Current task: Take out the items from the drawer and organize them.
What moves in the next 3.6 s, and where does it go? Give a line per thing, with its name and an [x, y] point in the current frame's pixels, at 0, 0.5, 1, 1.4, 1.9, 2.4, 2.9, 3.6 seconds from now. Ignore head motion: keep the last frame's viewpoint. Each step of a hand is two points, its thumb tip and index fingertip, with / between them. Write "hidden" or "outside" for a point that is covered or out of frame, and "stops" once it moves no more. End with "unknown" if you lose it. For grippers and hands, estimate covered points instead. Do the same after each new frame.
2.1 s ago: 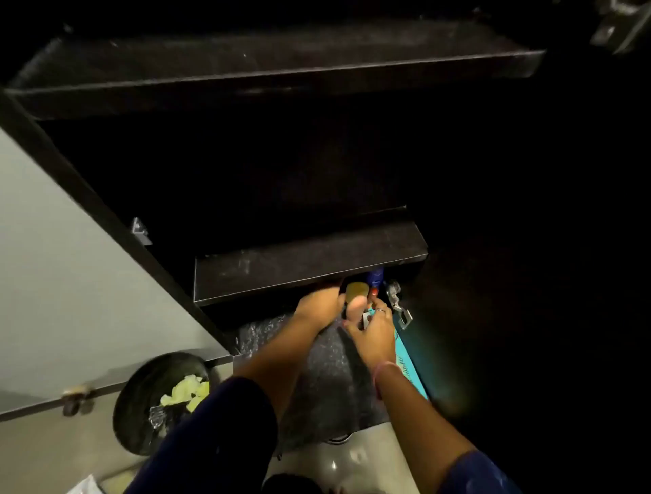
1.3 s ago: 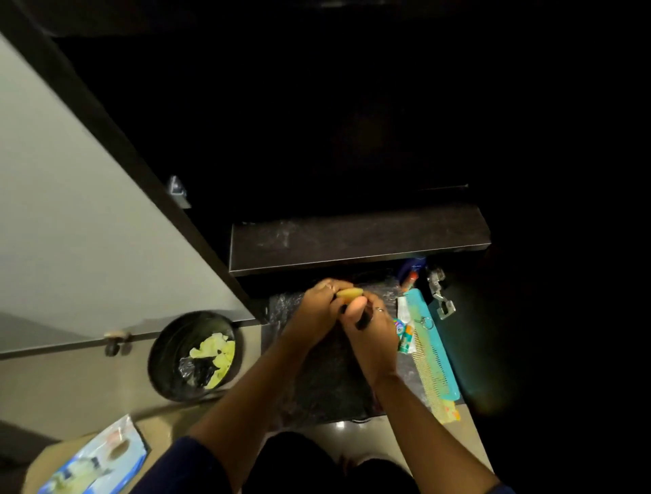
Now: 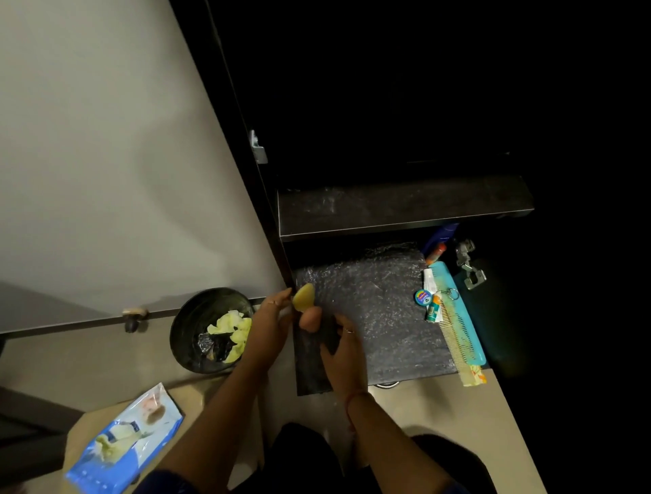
small round blue tin: [422, 297] [422, 297] [425, 292] [402, 315] [369, 349] [314, 357] stops
white tube and small green bottle: [432, 297] [432, 297] [437, 287] [426, 283] [383, 317] [334, 339] stops
teal and yellow combs: [457, 321] [457, 321] [457, 321] [457, 321] [457, 321] [457, 321] [457, 321] [451, 302]
left hand: [292, 308]/[295, 290] [403, 348]/[406, 348] [427, 293]/[418, 281] [419, 297]/[413, 289] [374, 354]/[369, 350] [315, 360]/[315, 359] [321, 353]/[322, 354] [437, 348]/[435, 345]
right hand: [320, 340]/[333, 316] [443, 323]/[457, 318] [431, 306]/[448, 290] [424, 298]/[437, 301] [379, 332]/[387, 339] [329, 350]/[334, 352] [345, 348]/[337, 357] [464, 329]/[471, 306]

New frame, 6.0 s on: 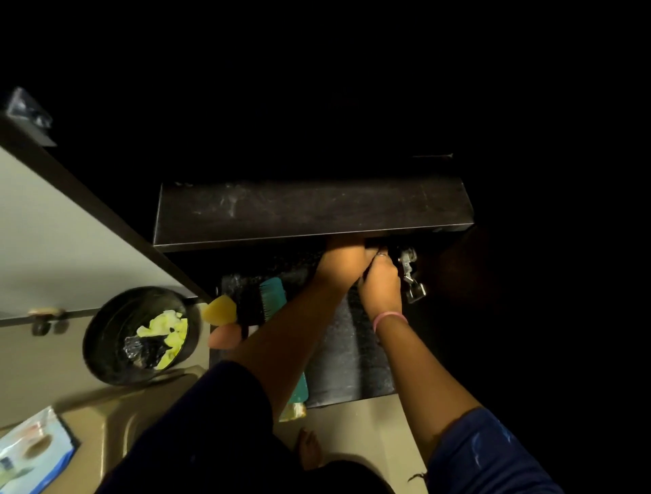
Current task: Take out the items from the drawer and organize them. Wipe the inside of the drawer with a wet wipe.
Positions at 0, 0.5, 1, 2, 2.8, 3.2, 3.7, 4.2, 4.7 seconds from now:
small orange stick: hidden [275, 256] [269, 259] [258, 266] stops
blue wet wipe pack: [25, 456] [25, 456] [25, 456] [25, 456] [25, 456] [25, 456] [1, 481] outside outside
white wet wipe: hidden hidden hidden hidden hidden hidden outside outside [215, 467]
right hand: [369, 267]/[371, 265] [274, 253]/[276, 252] [259, 263]/[263, 256] [288, 269]/[287, 254] outside outside outside outside [214, 471]/[217, 438]

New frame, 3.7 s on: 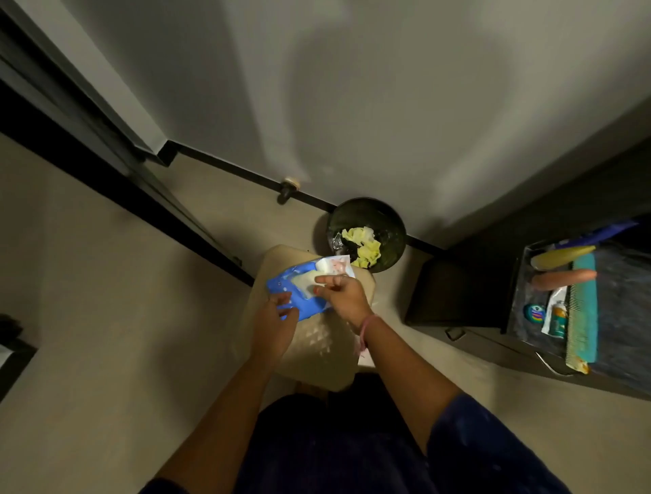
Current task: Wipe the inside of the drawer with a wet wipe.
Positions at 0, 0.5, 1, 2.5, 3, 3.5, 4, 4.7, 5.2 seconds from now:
white wet wipe: [308, 281] [402, 295] outside outside outside outside outside outside outside
left hand: [294, 307]/[289, 295] [396, 288]/[399, 275] outside [538, 333]/[545, 347] [533, 332]/[544, 346] [531, 334]/[542, 344] [533, 334]/[543, 343] [532, 334]/[545, 347] [526, 334]/[539, 346]
right hand: [314, 291]/[316, 284] [428, 292]/[430, 274] outside/[650, 349] outside outside outside outside outside outside

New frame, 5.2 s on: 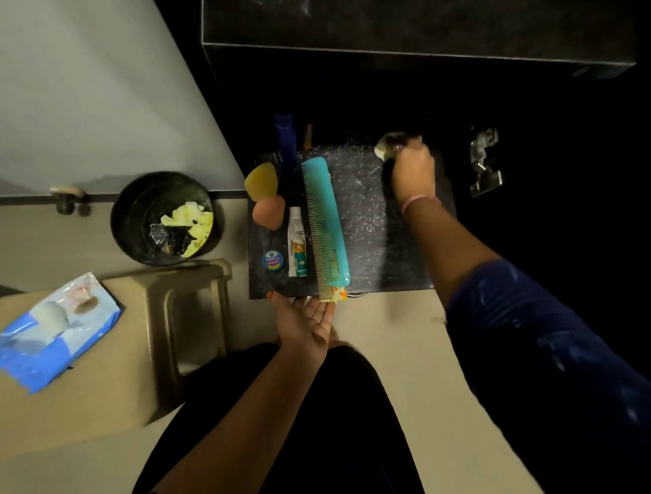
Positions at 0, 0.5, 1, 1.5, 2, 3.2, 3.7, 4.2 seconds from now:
white wet wipe: [391, 146] [412, 210] [393, 249] [368, 135] [391, 290] [395, 208] [391, 329] [404, 320]
right hand: [407, 154]/[403, 150] [429, 224]/[417, 212] [406, 268]/[390, 253] [371, 136]/[373, 126] [392, 300]/[381, 291] [404, 208]/[390, 203] [400, 338]/[384, 312] [420, 328]/[405, 301]

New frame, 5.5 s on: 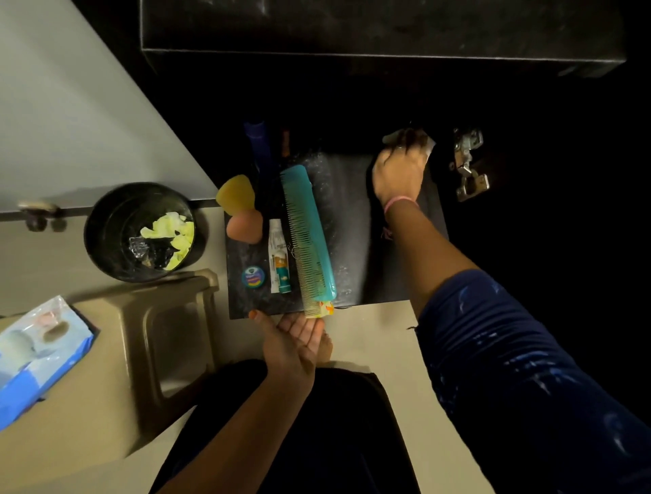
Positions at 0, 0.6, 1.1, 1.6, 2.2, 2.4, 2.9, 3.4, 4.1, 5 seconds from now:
white wet wipe: [409, 142] [411, 143] [399, 278] [416, 180] [393, 144] [355, 169] [370, 204] [350, 232] [357, 198] [402, 142]
right hand: [390, 151]/[406, 139] [404, 154]/[415, 143] [409, 302]/[392, 279] [423, 201]/[416, 177] [403, 155]/[395, 147] [359, 187]/[348, 173] [385, 204]/[374, 201] [356, 247]/[342, 227] [370, 229]/[352, 190] [382, 156]/[397, 141]

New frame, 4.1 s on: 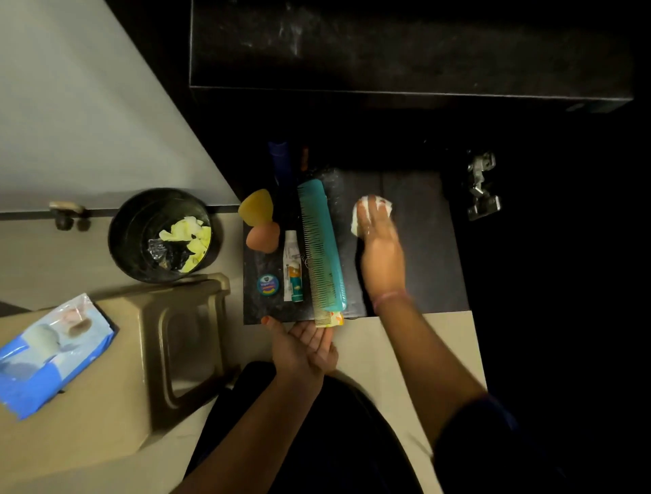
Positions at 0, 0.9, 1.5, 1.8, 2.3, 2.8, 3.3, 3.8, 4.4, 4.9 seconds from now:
white wet wipe: [370, 214] [416, 161] [440, 260] [445, 309] [385, 203] [425, 183] [436, 302] [424, 175] [439, 245] [398, 307]
right hand: [382, 244]/[366, 206] [396, 175]/[411, 159] [431, 281]/[446, 253] [460, 320]/[456, 309] [391, 233]/[380, 198] [433, 198]/[428, 177] [439, 320]/[427, 299] [412, 180]/[436, 168] [451, 258]/[442, 251] [412, 323]/[388, 292]

